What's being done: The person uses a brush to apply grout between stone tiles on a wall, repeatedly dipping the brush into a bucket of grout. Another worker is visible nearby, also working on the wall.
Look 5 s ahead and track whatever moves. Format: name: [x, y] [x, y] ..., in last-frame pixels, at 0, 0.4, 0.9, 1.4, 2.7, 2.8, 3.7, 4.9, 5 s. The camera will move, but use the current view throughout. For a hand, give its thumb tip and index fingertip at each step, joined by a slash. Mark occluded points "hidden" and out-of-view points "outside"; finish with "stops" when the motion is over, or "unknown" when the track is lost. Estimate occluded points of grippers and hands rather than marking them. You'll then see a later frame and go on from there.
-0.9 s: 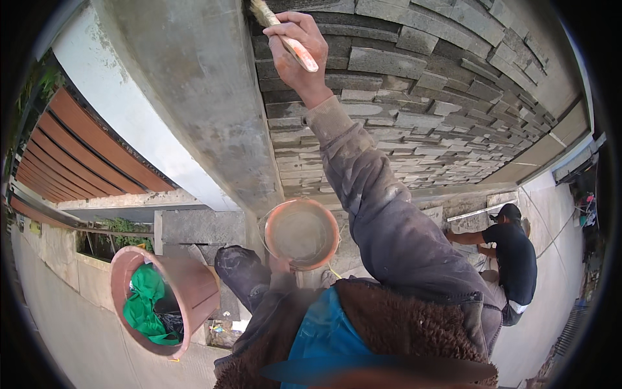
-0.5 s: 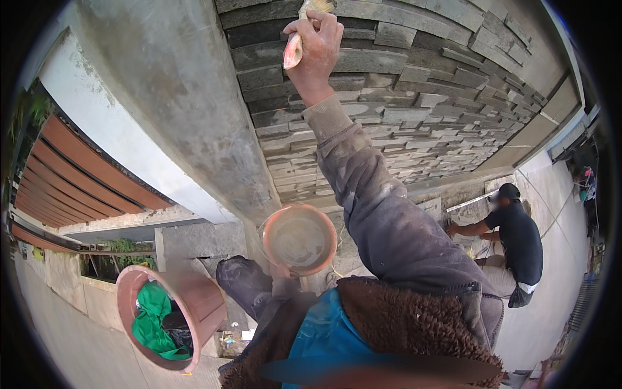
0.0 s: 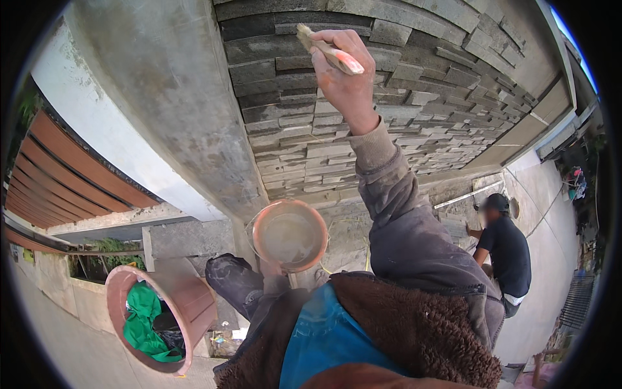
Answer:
wooden paintbrush with orange-tipped handle: [327, 51] [298, 232] [302, 233] [322, 6] [310, 32] [306, 31] [307, 227] [379, 101] [427, 24]
right hand: [312, 53]/[317, 46] [298, 237]/[298, 234] [306, 244]/[301, 237] [309, 8]/[312, 2] [295, 38]/[297, 34] [294, 41]/[295, 37] [303, 234]/[310, 232] [385, 105]/[387, 91] [425, 30]/[434, 20]

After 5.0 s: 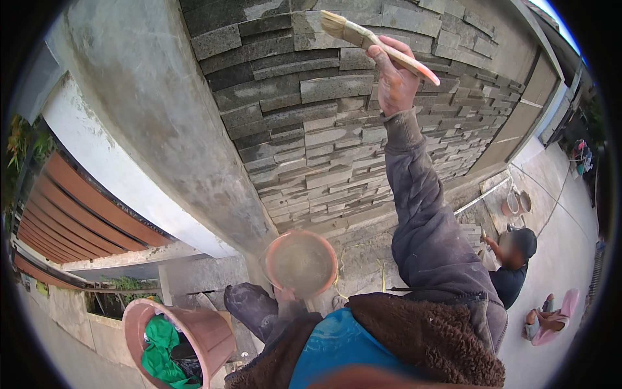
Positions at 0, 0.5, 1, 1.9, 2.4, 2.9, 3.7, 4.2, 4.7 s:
wooden paintbrush with orange-tipped handle: [375, 44] [302, 23] [226, 17] outside hidden hidden [320, 221] [318, 260] [320, 264]
right hand: [374, 50]/[381, 37] outside [224, 18]/[229, 11] outside outside outside [316, 230]/[315, 222] [316, 264]/[313, 260] [317, 261]/[316, 257]

